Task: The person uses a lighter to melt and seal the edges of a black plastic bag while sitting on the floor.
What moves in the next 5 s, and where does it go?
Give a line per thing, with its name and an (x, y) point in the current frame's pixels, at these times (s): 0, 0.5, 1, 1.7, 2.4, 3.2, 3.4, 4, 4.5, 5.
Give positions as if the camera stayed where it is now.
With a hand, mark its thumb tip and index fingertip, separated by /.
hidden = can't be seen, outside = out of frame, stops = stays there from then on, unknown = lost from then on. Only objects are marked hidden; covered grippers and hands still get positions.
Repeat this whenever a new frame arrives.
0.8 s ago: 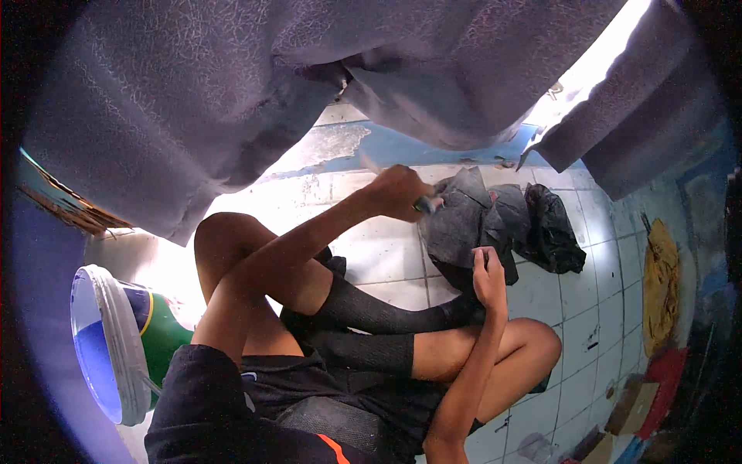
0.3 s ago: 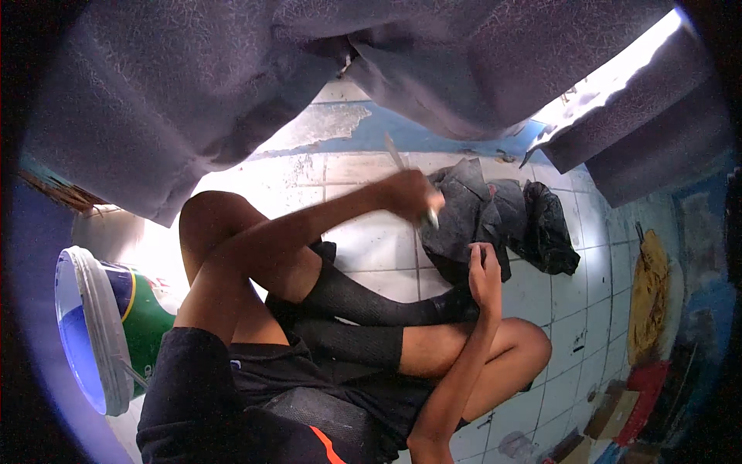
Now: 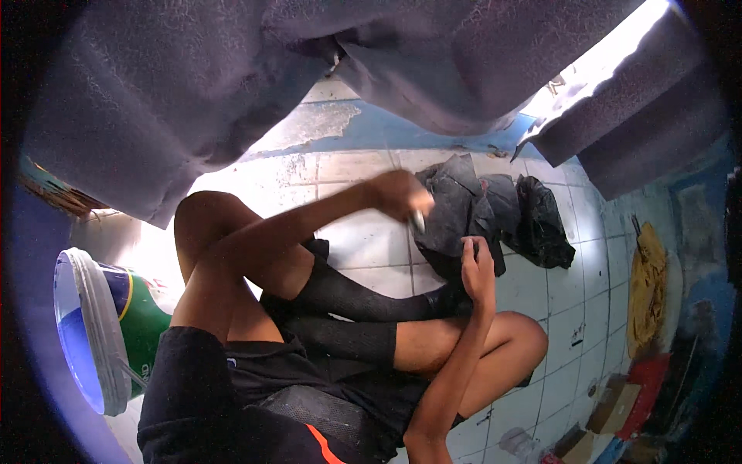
small brush with pale handle: (412, 206) (408, 193) (393, 162) (400, 173) (428, 211) (412, 180) (424, 193) (413, 182) (414, 170) (422, 180)
left hand: (404, 215)/(411, 206) (405, 205)/(418, 195) (395, 184)/(405, 172) (399, 183)/(413, 170) (411, 207)/(434, 196) (419, 197)/(411, 187) (420, 209)/(414, 196) (416, 203)/(422, 193) (415, 197)/(430, 183) (408, 181)/(419, 168)

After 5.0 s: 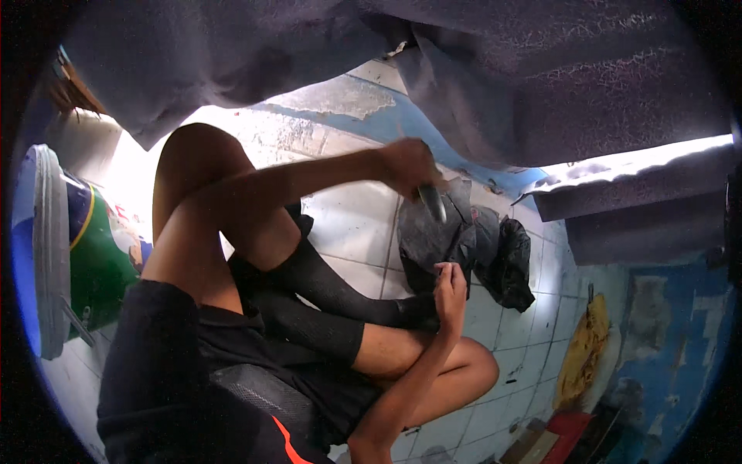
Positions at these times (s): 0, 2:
small brush with pale handle: (425, 188) (412, 179)
left hand: (412, 184)/(427, 175) (429, 196)/(410, 185)

